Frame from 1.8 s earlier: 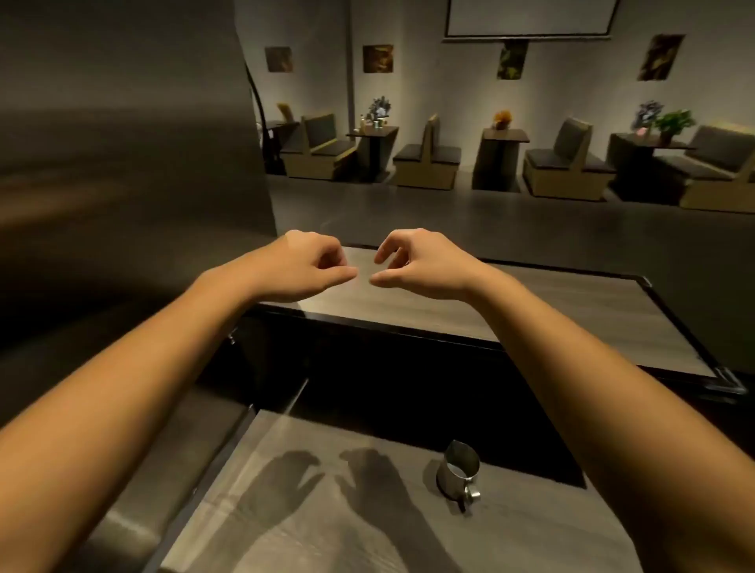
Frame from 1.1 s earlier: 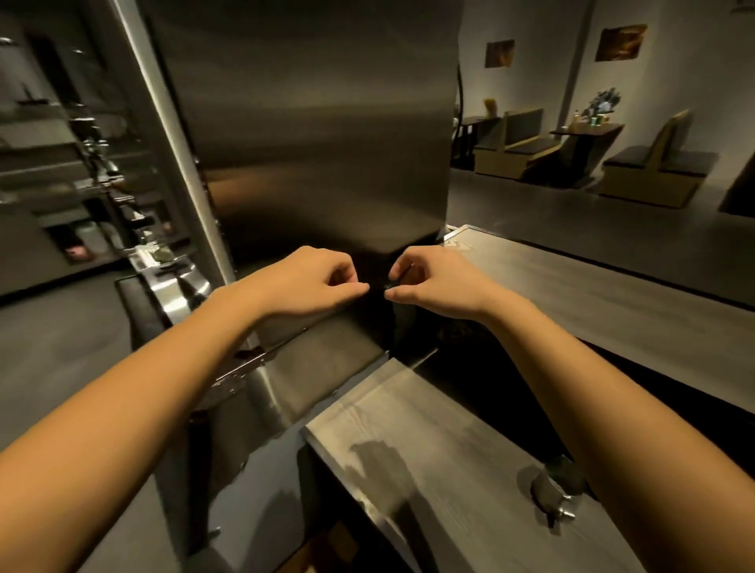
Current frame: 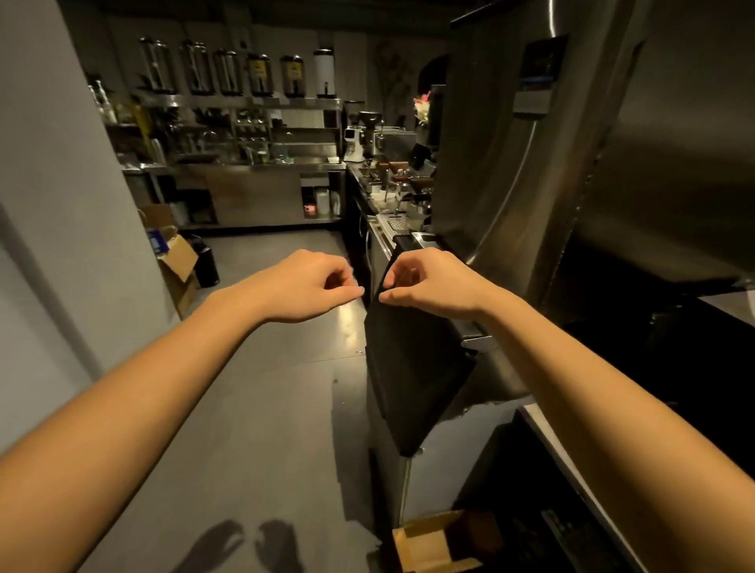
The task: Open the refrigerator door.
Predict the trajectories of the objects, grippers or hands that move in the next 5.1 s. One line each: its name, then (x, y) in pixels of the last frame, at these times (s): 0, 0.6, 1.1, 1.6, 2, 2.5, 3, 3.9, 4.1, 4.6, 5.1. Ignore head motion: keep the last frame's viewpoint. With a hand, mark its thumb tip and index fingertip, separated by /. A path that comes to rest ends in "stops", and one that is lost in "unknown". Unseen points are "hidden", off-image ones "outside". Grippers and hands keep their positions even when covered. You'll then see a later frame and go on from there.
left hand: (366, 288)/(352, 293) (149, 319)/(138, 328) outside outside outside outside outside outside outside outside outside
right hand: (379, 294)/(386, 288) (170, 320)/(182, 315) (30, 294)/(42, 289) outside outside outside outside outside outside outside outside

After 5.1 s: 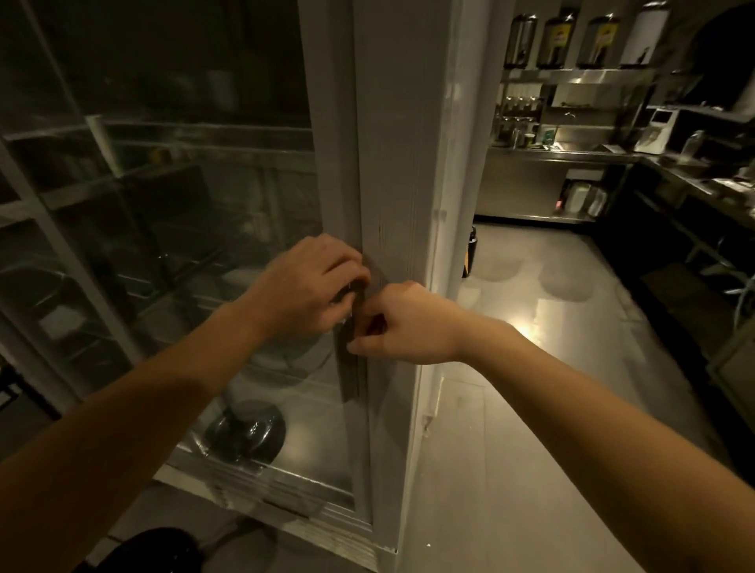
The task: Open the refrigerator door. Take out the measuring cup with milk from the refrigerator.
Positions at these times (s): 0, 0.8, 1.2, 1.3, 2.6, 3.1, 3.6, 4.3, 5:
glass sliding refrigerator door: (218, 242) (225, 249) (229, 245) (228, 243) (138, 243) (119, 253) (110, 248) (103, 238) (88, 235)
clear plastic measuring cup: hidden hidden hidden hidden (348, 273) (348, 273) (354, 273) (336, 278) (310, 275)
left hand: (352, 291)/(358, 273) (342, 312)/(340, 297) (338, 312)/(338, 304) (338, 313)/(337, 306) (264, 268)/(262, 266) (242, 259)/(240, 260) (239, 257)/(238, 258) (242, 258)/(240, 258) (239, 263)/(240, 261)
right hand: (346, 340)/(366, 341) (334, 323)/(352, 339) (340, 328)/(356, 346) (342, 328)/(356, 346) (304, 298)/(316, 296) (300, 278)/(318, 286) (338, 280)/(340, 285) (362, 273)/(348, 280) (333, 247)/(338, 258)

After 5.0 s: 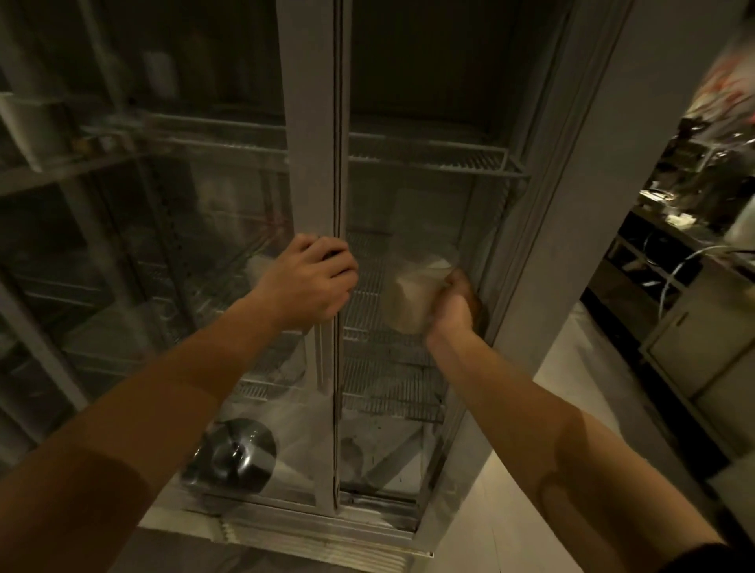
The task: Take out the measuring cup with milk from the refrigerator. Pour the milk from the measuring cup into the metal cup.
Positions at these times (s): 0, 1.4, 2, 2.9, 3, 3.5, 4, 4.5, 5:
glass sliding refrigerator door: (189, 254) (323, 316) (402, 351) (498, 404) (498, 404) (498, 404) hidden hidden hidden
clear plastic measuring cup: (416, 289) (566, 396) (661, 442) outside outside outside outside outside outside
left hand: (349, 281)/(347, 278) (430, 306)/(429, 278) (486, 314)/(484, 289) outside/(724, 410) outside outside outside outside outside
right hand: (443, 261)/(429, 270) (607, 369)/(617, 386) (707, 422)/(740, 451) outside outside outside outside outside outside

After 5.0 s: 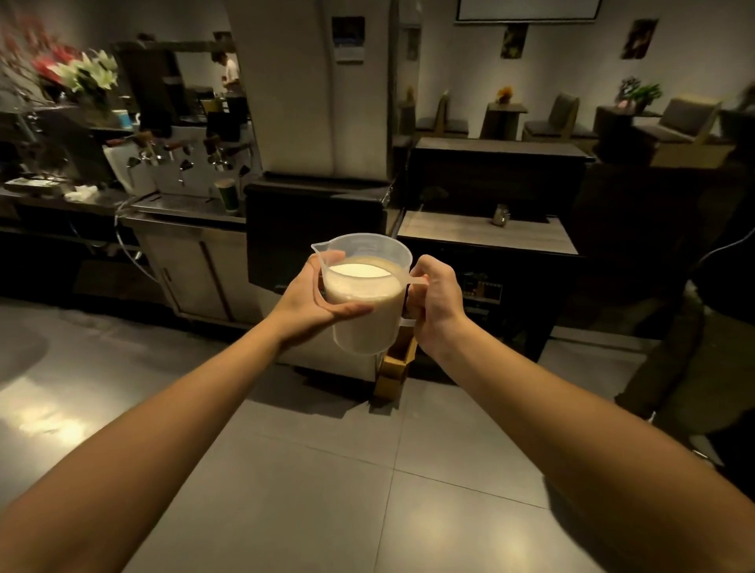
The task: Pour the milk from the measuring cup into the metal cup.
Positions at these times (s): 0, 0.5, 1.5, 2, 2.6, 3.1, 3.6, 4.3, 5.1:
clear plastic measuring cup: (365, 294) (442, 249) (515, 192) (539, 181) (540, 182) (538, 188) (532, 196) (528, 202) (522, 202)
left hand: (363, 312)/(345, 257) (452, 261)/(417, 222) (522, 198)/(503, 178) (541, 187)/(526, 169) (540, 187)/(530, 174) (532, 192)/(524, 183) (501, 208)/(491, 201) stops
right hand: (409, 271)/(404, 282) (475, 232)/(482, 241) (542, 185)/(549, 187) (559, 176)/(567, 178) (557, 181)/(563, 179) (551, 189)/(550, 187) (544, 195)/(546, 196) (541, 200)/(542, 199) (534, 199)/(537, 197)

